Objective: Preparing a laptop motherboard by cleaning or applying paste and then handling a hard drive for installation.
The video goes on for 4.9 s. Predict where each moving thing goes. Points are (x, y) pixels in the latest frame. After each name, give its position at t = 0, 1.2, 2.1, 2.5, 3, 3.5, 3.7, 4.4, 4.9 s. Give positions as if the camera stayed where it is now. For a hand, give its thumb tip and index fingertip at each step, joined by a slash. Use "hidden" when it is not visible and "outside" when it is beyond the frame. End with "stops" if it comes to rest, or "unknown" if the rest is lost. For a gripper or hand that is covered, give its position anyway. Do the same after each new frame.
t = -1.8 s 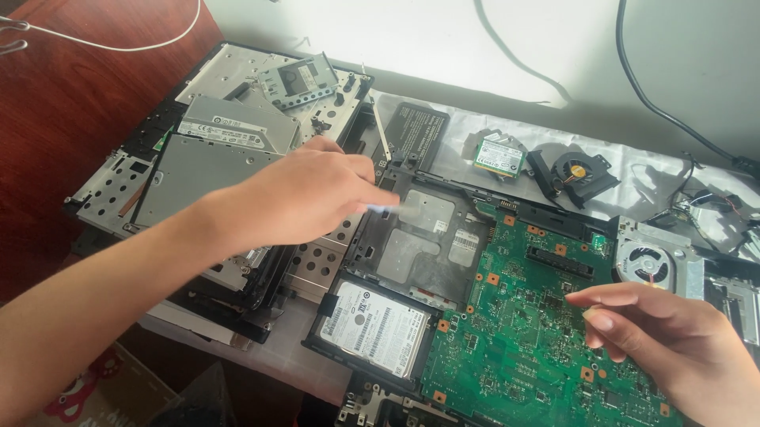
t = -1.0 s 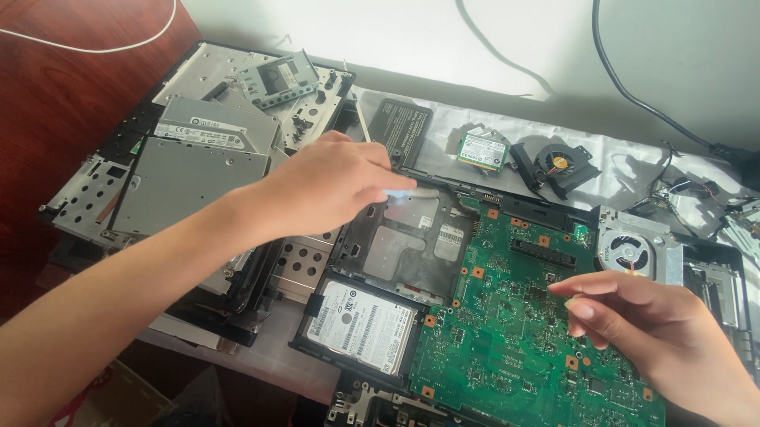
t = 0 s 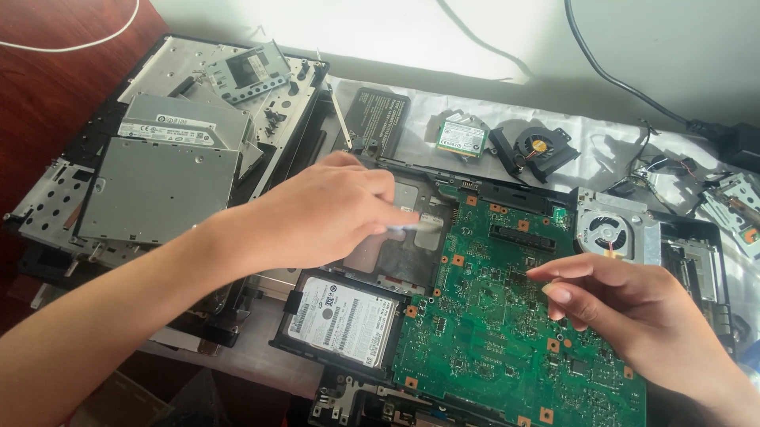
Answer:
small light-blue cleaning brush: (406, 227) (368, 207) (374, 231) (365, 228) (335, 254) (338, 254) (350, 235) (324, 251) (375, 266)
left hand: (377, 225)/(420, 227) (326, 221)/(370, 206) (322, 222)/(372, 227) (318, 228)/(365, 223) (299, 249)/(345, 248) (309, 252)/(348, 248) (299, 226)/(352, 229) (297, 244)/(340, 249) (334, 260)/(374, 263)

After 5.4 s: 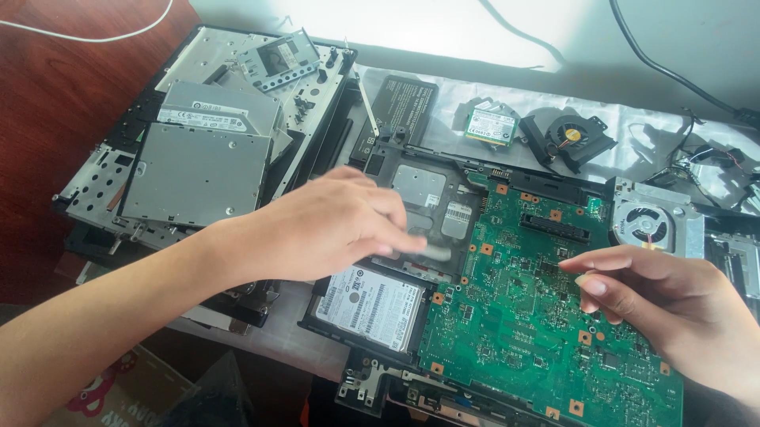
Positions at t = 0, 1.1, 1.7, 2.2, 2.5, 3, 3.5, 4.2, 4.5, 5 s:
small light-blue cleaning brush: (420, 249) (411, 237) (422, 238) (429, 239) (436, 227) (441, 248) (439, 238) (438, 262) (436, 267) (413, 230)
left hand: (385, 258)/(425, 251) (393, 245)/(420, 240) (392, 243)/(413, 243) (403, 239)/(430, 241) (398, 222)/(431, 228) (409, 249)/(438, 249) (405, 239)/(434, 240) (404, 255)/(435, 265) (395, 255)/(429, 270) (380, 227)/(411, 228)

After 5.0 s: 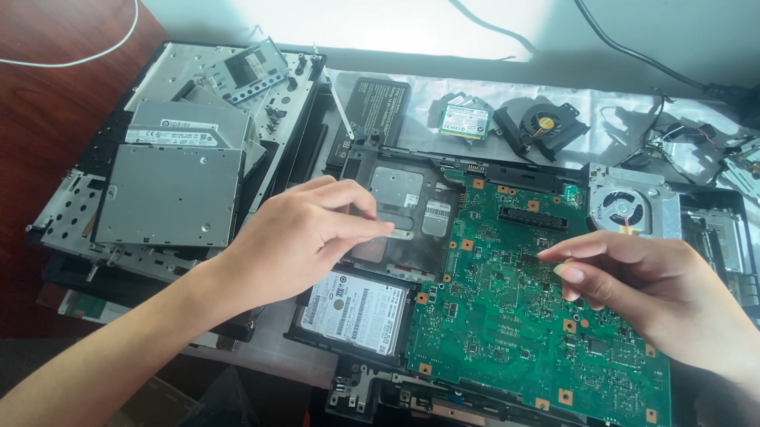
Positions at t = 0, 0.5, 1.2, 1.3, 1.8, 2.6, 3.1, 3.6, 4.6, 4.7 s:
small light-blue cleaning brush: (393, 234) (382, 240) (332, 185) (334, 194) (331, 190) (315, 242) (338, 173) (332, 192) (356, 174) (371, 163)
left hand: (360, 233)/(391, 232) (349, 240)/(381, 242) (300, 196)/(331, 187) (305, 203)/(339, 195) (306, 189)/(332, 186) (302, 238)/(323, 243) (313, 179)/(339, 172) (306, 187)/(336, 190) (306, 176)/(349, 171) (323, 170)/(369, 162)

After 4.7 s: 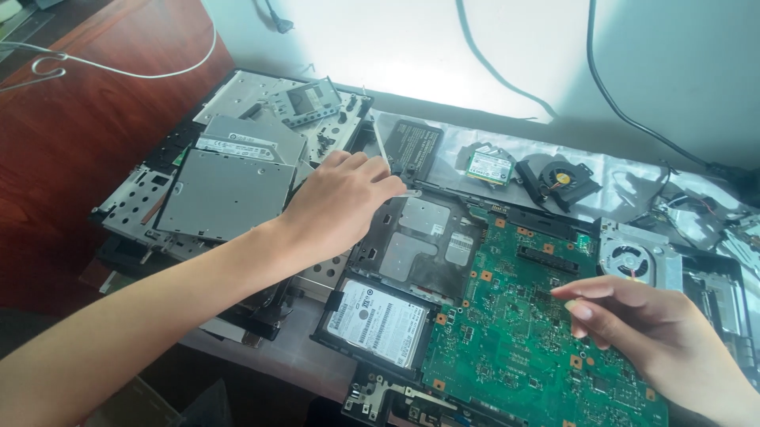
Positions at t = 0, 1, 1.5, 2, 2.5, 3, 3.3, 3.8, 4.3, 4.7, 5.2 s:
small light-blue cleaning brush: (404, 193) (441, 201) (447, 206) (452, 230) (409, 190) (407, 189) (427, 228) (392, 222) (365, 238) (359, 239) (372, 206)
left hand: (360, 194)/(402, 192) (419, 203)/(433, 208) (418, 220)/(432, 221) (437, 235)/(463, 225) (393, 196)/(412, 187) (396, 212)/(391, 227) (425, 230)/(416, 244) (362, 221)/(388, 220) (342, 236)/(366, 239) (346, 233)/(369, 237) (364, 206)/(376, 214)
right hand: (579, 306)/(553, 304) (579, 301)/(551, 290) (571, 305)/(544, 294) (569, 293)/(546, 290) (580, 296)/(554, 293) (581, 301)/(555, 294) stops

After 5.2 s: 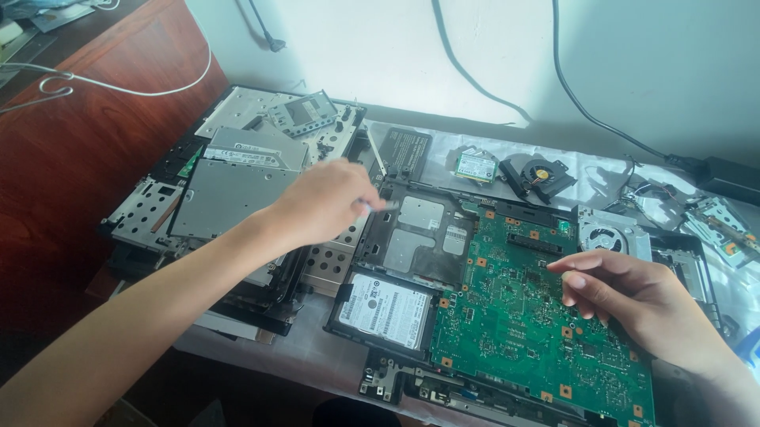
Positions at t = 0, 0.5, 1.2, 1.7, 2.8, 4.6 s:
small light-blue cleaning brush: (375, 205) (374, 208) (359, 184) (363, 202) (365, 222) outside
left hand: (368, 205)/(379, 213) (361, 203)/(379, 212) (352, 201)/(364, 162) (358, 213)/(372, 186) (327, 237)/(378, 219) unknown
right hand: (573, 279)/(549, 276) (572, 280)/(549, 277) (570, 282)/(544, 277) (590, 254)/(569, 247) (596, 253)/(580, 253) outside

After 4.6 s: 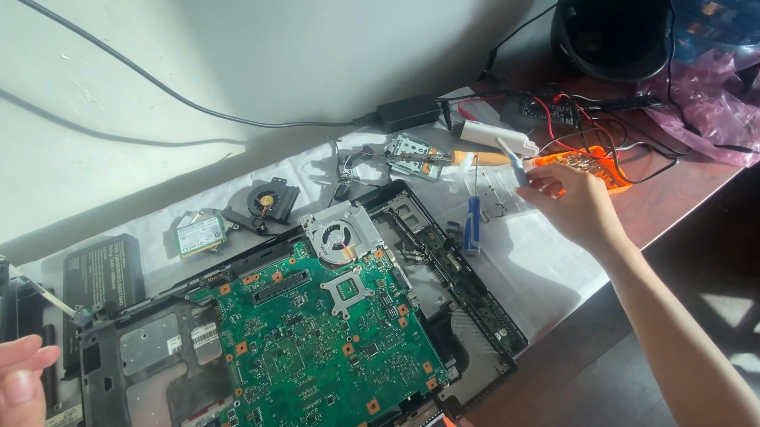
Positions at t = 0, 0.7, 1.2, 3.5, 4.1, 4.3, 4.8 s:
small light-blue cleaning brush: (518, 170) (498, 173) (498, 174) hidden hidden hidden hidden
white rectangular cleaning brush: (496, 138) (496, 138) (496, 138) hidden outside outside (92, 415)
right hand: (522, 191)/(526, 177) (507, 188)/(512, 174) (495, 199)/(497, 202) (268, 251)/(207, 214) (82, 390)/outside (127, 399)/outside (185, 381)/(73, 425)

